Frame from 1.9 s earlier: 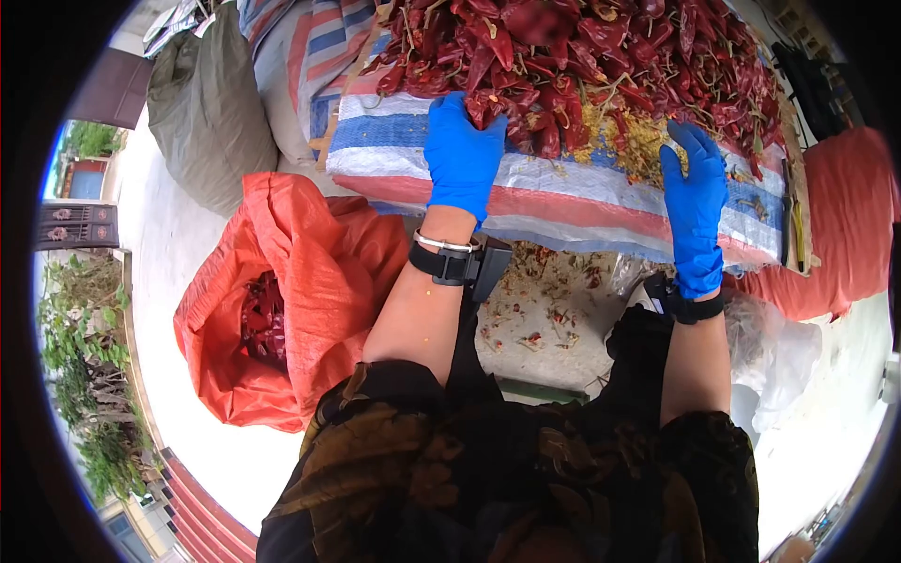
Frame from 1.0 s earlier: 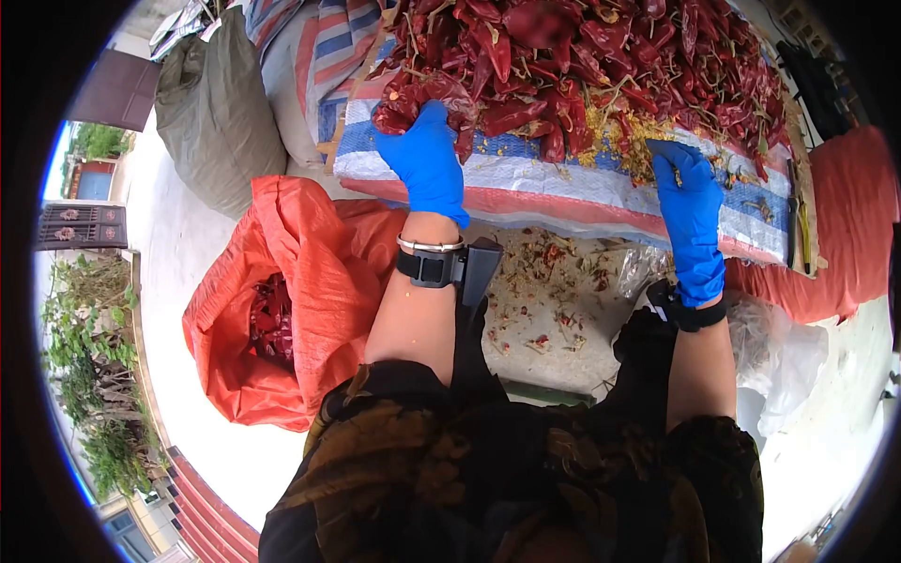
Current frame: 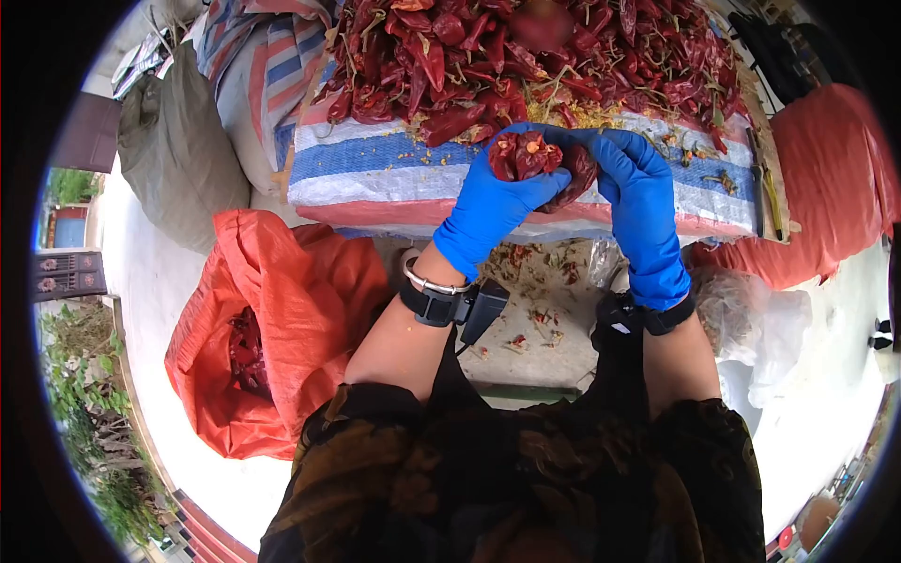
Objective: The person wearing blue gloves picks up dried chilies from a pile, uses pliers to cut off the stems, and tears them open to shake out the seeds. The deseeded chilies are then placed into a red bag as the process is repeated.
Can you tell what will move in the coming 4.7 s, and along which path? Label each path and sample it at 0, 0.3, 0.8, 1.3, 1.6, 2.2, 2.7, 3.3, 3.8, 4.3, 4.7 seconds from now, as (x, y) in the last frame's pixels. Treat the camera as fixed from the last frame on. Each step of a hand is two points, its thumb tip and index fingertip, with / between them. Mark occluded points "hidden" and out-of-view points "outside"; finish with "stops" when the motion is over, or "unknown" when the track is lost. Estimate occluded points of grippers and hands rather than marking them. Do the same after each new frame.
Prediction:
bunch of dried red chilies: (535, 159) (563, 169) (561, 178) (559, 175) (564, 175) (565, 167) (565, 177) (564, 172) (564, 173) (547, 175) (579, 191)
left hand: (566, 183)/(549, 138) (597, 200)/(576, 156) (592, 205)/(584, 163) (594, 198)/(587, 172) (598, 192)/(596, 171) (590, 186)/(605, 180) (599, 195)/(595, 182) (592, 177)/(600, 187) (589, 172)/(600, 184) (587, 181)/(592, 196) (618, 218)/(616, 206)
right hand: (596, 150)/(587, 143) (614, 143)/(602, 135) (609, 157)/(597, 149) (616, 156)/(612, 156) (612, 157)/(612, 153) (625, 145)/(598, 145) (616, 158)/(612, 152) (632, 151)/(623, 152) (628, 156)/(613, 151) (624, 169)/(612, 152) (621, 193)/(635, 141)

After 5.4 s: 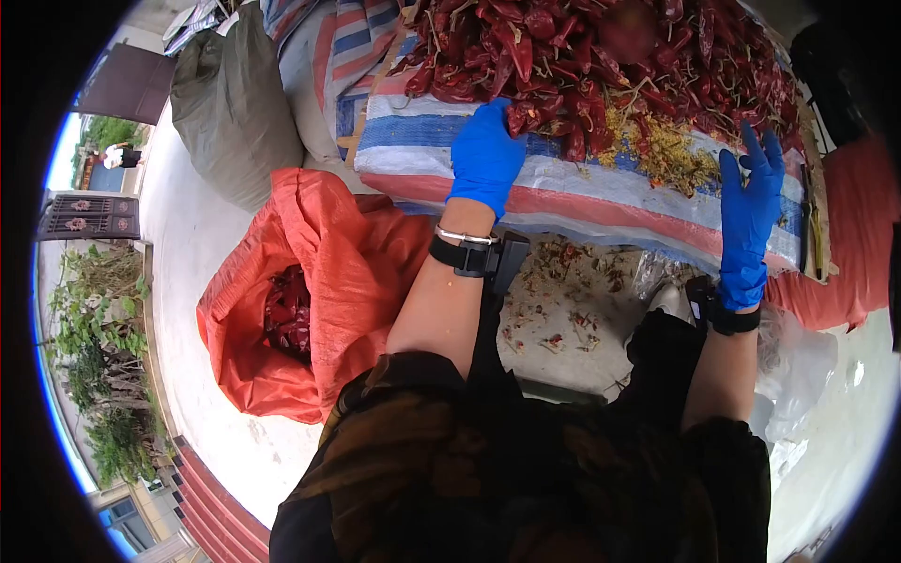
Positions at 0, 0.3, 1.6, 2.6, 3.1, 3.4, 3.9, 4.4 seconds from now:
bunch of dried red chilies: (518, 118) (472, 100) (623, 162) (497, 109) (497, 112) (519, 110) (517, 110) (527, 111)
left hand: (528, 133)/(502, 100) (510, 102)/(497, 99) (651, 187)/(652, 156) (531, 113)/(534, 110) (533, 116)/(532, 114) (562, 123)/(542, 96) (558, 118)/(538, 91) (567, 123)/(556, 102)
right hand: (728, 154)/(746, 126) (695, 164)/(698, 137) (680, 173)/(670, 161) (626, 172)/(636, 129) (593, 140)/(601, 113) (617, 135)/(620, 120) (598, 158)/(608, 149) (613, 159)/(614, 155)

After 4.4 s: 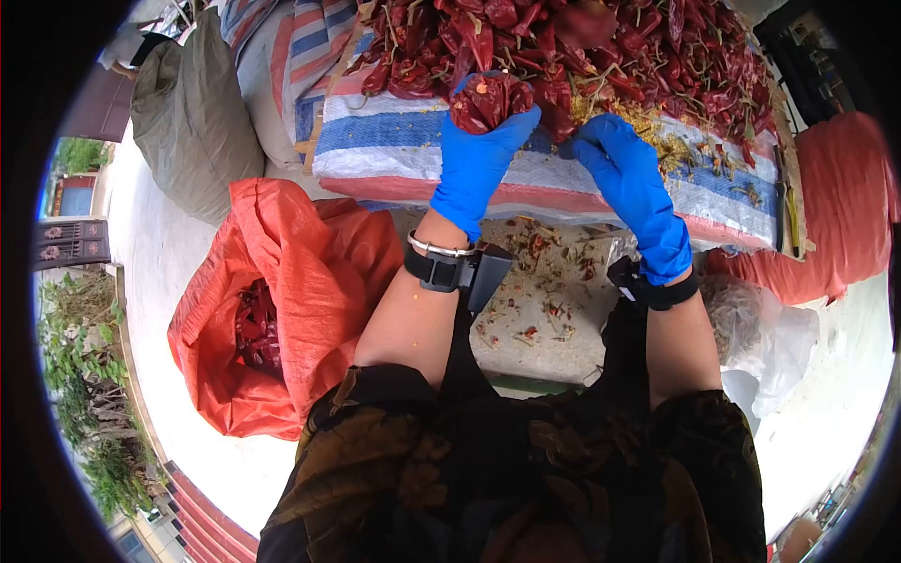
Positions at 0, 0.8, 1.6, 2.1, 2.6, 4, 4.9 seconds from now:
bunch of dried red chilies: (489, 103) (555, 131) (499, 106) (466, 106) (475, 103) (573, 133) (577, 131)
left hand: (532, 114)/(519, 92) (592, 157)/(588, 136) (539, 111)/(544, 111) (507, 105)/(506, 105) (510, 102)/(518, 99) (608, 163)/(613, 143) (603, 154)/(615, 141)
right hand: (581, 149)/(583, 145) (611, 140)/(609, 125) (736, 125)/(734, 114) (561, 144)/(579, 113) (630, 108)/(627, 100) (622, 132)/(623, 122) (646, 134)/(629, 125)

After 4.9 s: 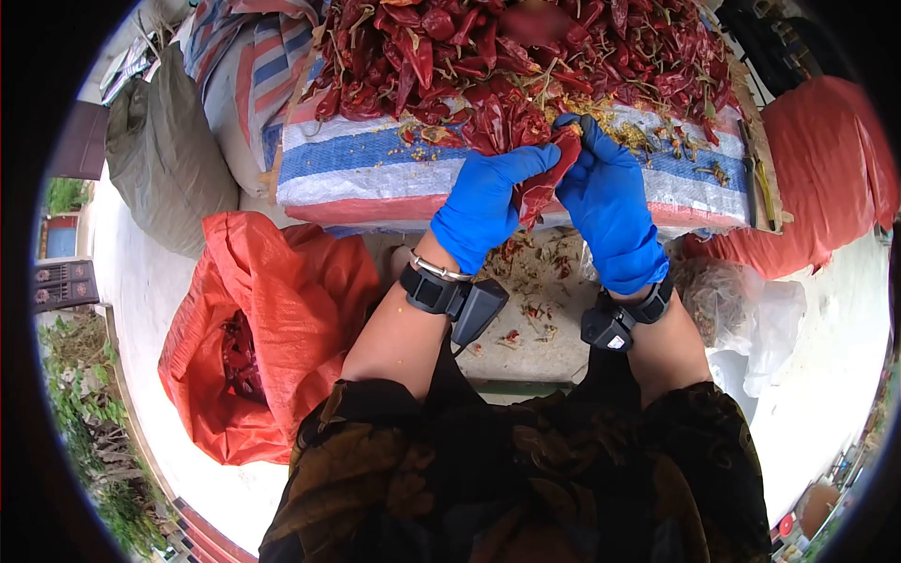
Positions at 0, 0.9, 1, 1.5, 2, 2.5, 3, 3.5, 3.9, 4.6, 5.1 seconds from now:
bunch of dried red chilies: (515, 134) (343, 139) (342, 136) (349, 135) (361, 131) (405, 120) (443, 124) (472, 139) (468, 139) (502, 134) (504, 145)
left hand: (544, 153)/(557, 138) (362, 117)/(354, 107) (361, 118)/(355, 110) (367, 118)/(359, 109) (390, 118)/(370, 108) (433, 127)/(435, 101) (476, 131)/(479, 120) (495, 154)/(513, 147) (470, 132)/(504, 128) (521, 144)/(535, 127) (514, 159)/(536, 145)
right hand: (590, 126)/(571, 119) (476, 177)/(452, 147) (462, 184)/(440, 151) (454, 170)/(438, 135) (459, 169)/(459, 138) (501, 130)/(490, 125) (501, 151)/(498, 155) (567, 128)/(586, 158) (605, 116)/(621, 101) (550, 144)/(551, 131) (578, 138)/(563, 129)

